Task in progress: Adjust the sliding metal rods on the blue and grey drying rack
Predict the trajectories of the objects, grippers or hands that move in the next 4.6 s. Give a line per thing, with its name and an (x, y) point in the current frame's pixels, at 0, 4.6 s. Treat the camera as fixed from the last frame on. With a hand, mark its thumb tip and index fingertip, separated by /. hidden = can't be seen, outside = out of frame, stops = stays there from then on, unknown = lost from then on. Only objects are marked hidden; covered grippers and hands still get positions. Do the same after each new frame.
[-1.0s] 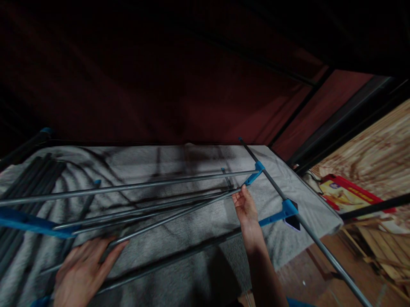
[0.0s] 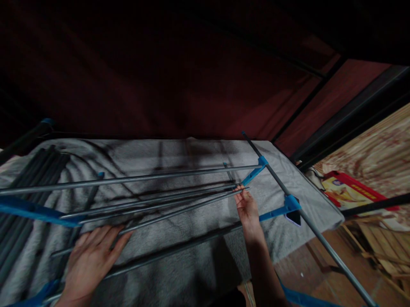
grey metal rod: (176, 213) (174, 205)
left hand: (114, 241)/(129, 232) (125, 213)/(125, 204)
right hand: (243, 191)/(244, 190) (212, 204)/(210, 189)

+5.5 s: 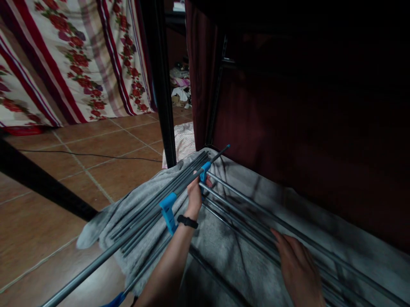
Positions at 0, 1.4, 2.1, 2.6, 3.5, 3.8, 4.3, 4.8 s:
blue and grey drying rack: hidden (240, 243) (241, 246) (243, 251) (241, 247) (241, 248) (241, 249) (245, 249)
right hand: (283, 252)/(272, 233) (208, 190)/(205, 180) (209, 191)/(206, 180) (209, 202)/(206, 187) (233, 196)/(232, 196) stops

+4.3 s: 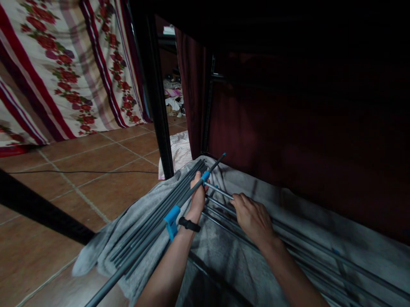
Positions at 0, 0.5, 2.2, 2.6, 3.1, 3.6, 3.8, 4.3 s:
blue and grey drying rack: (247, 256) (250, 255) (293, 271) (295, 269) (310, 281) (306, 277) (307, 278) (304, 275)
left hand: (198, 171)/(203, 179) (199, 171)/(203, 181) (253, 220)/(261, 208) (260, 217)/(261, 210) (263, 216)/(265, 209) (254, 213)/(262, 206) (254, 213)/(263, 206) (260, 215)/(260, 208)
right hand: (235, 203)/(232, 204) (234, 200)/(232, 205) (275, 220)/(270, 216) outside outside outside outside outside

